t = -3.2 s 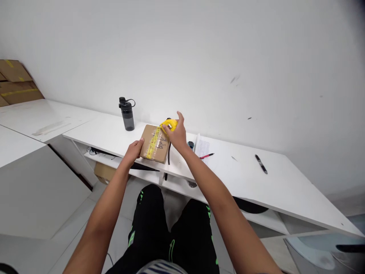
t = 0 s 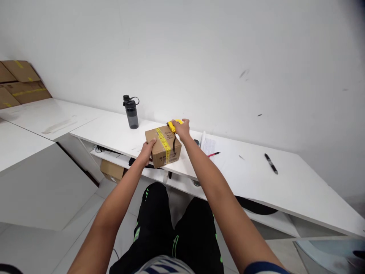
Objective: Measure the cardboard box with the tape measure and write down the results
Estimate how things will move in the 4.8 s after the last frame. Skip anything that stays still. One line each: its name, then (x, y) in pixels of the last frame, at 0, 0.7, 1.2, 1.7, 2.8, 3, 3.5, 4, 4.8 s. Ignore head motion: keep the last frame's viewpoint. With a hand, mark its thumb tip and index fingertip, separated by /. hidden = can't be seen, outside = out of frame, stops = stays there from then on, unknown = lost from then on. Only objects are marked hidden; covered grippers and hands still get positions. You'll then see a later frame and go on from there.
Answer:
small cardboard box with yellow tape: (163, 146) (177, 145) (179, 152) (181, 148) (179, 150) (181, 148) (179, 149) (180, 153) (174, 148)
yellow tape measure: (175, 125) (203, 132) (177, 124) (215, 144) (188, 133) (208, 144) (201, 136) (174, 124) (197, 131)
left hand: (156, 138)/(155, 141) (188, 165)/(176, 147) (174, 135)/(170, 127) (174, 135)/(172, 130) (174, 137)/(171, 130) (174, 136)/(172, 130) (174, 136)/(171, 130) (173, 136)/(169, 128) (164, 149)/(162, 137)
right hand: (172, 120)/(179, 118) (196, 129)/(209, 120) (173, 129)/(173, 109) (205, 147)/(210, 128) (186, 137)/(187, 123) (203, 149)/(206, 134) (194, 137)/(198, 121) (169, 127)/(172, 114) (199, 122)/(193, 128)

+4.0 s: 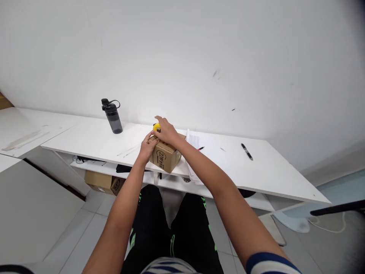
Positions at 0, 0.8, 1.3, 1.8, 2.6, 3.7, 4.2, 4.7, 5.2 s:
small cardboard box with yellow tape: (167, 155) (161, 151) (167, 157) (149, 147) (150, 141) (149, 138) stops
yellow tape measure: (157, 128) (178, 133) (187, 143) (198, 144) (227, 158) (233, 157) stops
printed paper sheets: (196, 149) (196, 149) (196, 149) (196, 149) (196, 149) (205, 169) (194, 177) stops
red pen: (201, 148) (201, 148) (201, 148) (201, 148) (201, 148) (208, 152) (221, 142) (216, 151) (216, 149)
left hand: (158, 139)/(154, 132) (150, 153)/(147, 141) (161, 156)/(161, 140) (141, 138)/(137, 137) (143, 133)/(136, 130) (205, 177)/(201, 175) (203, 175)/(204, 165) unknown
right hand: (153, 131)/(155, 118) (180, 124)/(176, 129) (188, 135)/(183, 139) (201, 137)/(199, 138) (231, 153)/(233, 153) (208, 157)/(204, 151) (211, 142)/(204, 146) (204, 149)/(203, 154) (204, 151)/(206, 157)

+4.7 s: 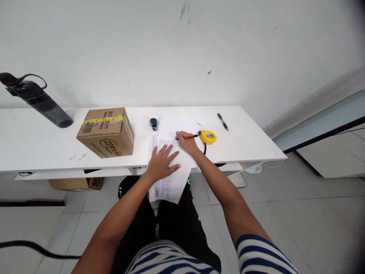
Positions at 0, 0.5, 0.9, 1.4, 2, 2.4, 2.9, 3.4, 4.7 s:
small cardboard box with yellow tape: (107, 132) (107, 132) (107, 132) (107, 132) (107, 132) (107, 132) (107, 132) (107, 132) (114, 152)
yellow tape measure: (208, 137) (208, 137) (208, 137) (208, 137) (208, 137) (208, 137) (208, 137) (207, 134) (70, 126)
printed paper sheets: (168, 170) (168, 169) (168, 169) (168, 169) (167, 169) (167, 171) (167, 173) (175, 161) (152, 193)
red pen: (189, 137) (188, 135) (188, 135) (188, 135) (189, 134) (188, 134) (192, 140) (182, 154) (182, 154)
right hand: (177, 133)/(176, 140) (177, 135)/(180, 141) (178, 135)/(180, 141) (178, 135)/(182, 141) (178, 135)/(182, 141) (178, 135)/(182, 141) (182, 130)/(180, 136) (201, 137)/(203, 126) (79, 129)/(65, 118)

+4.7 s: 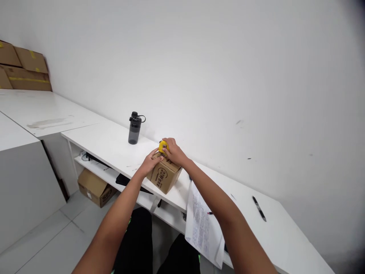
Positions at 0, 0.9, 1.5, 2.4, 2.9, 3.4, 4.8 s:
small cardboard box with yellow tape: (164, 174) (168, 170) (166, 171) (170, 180) (170, 180) (171, 180) (173, 176)
yellow tape measure: (163, 145) (194, 168) (178, 156) (176, 150) (174, 152) (173, 151) (198, 183)
left hand: (163, 157)/(159, 148) (164, 157)/(162, 150) (164, 157)/(161, 150) (168, 154)/(159, 143) (169, 157)/(171, 154) stops
right hand: (164, 149)/(161, 140) (194, 170)/(191, 161) (177, 159)/(176, 149) (175, 152)/(182, 140) (171, 154)/(175, 141) (171, 152)/(171, 144) (193, 185)/(199, 172)

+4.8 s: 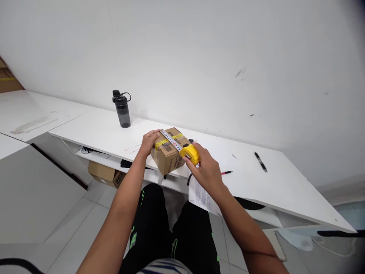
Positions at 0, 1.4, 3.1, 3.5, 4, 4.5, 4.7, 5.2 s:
small cardboard box with yellow tape: (169, 151) (168, 155) (160, 144) (150, 146) stops
yellow tape measure: (190, 154) (166, 128) (181, 134) (165, 127) (142, 125) (143, 125) stops
left hand: (160, 134)/(162, 131) (159, 134)/(159, 131) (158, 137)/(145, 134) (137, 139)/(134, 136) (140, 138)/(136, 131) (141, 135)/(141, 129) stops
right hand: (186, 157)/(191, 142) (164, 133)/(169, 123) (177, 133)/(177, 132) (165, 126)/(168, 122) (143, 128)/(145, 117) (144, 126)/(145, 117) (144, 125)/(145, 118) (148, 133)/(149, 125)

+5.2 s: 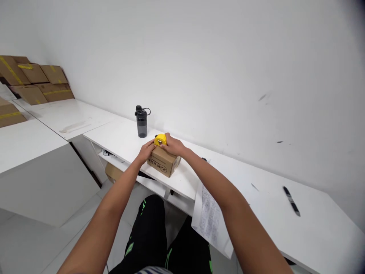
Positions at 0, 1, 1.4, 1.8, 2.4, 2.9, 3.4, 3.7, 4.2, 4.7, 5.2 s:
small cardboard box with yellow tape: (164, 160) (164, 159) (165, 155) (165, 156) (168, 149) stops
red pen: (239, 203) (239, 203) (239, 203) (239, 203) (233, 194) (233, 196) (268, 174) (247, 171) (243, 172) stops
right hand: (162, 147)/(164, 139) (162, 144)/(166, 136) (161, 140)/(166, 129) (156, 140)/(164, 127) (245, 201)/(236, 192) (241, 203)/(236, 194) (255, 166)/(249, 171) (242, 164)/(230, 168) (230, 167)/(231, 174) stops

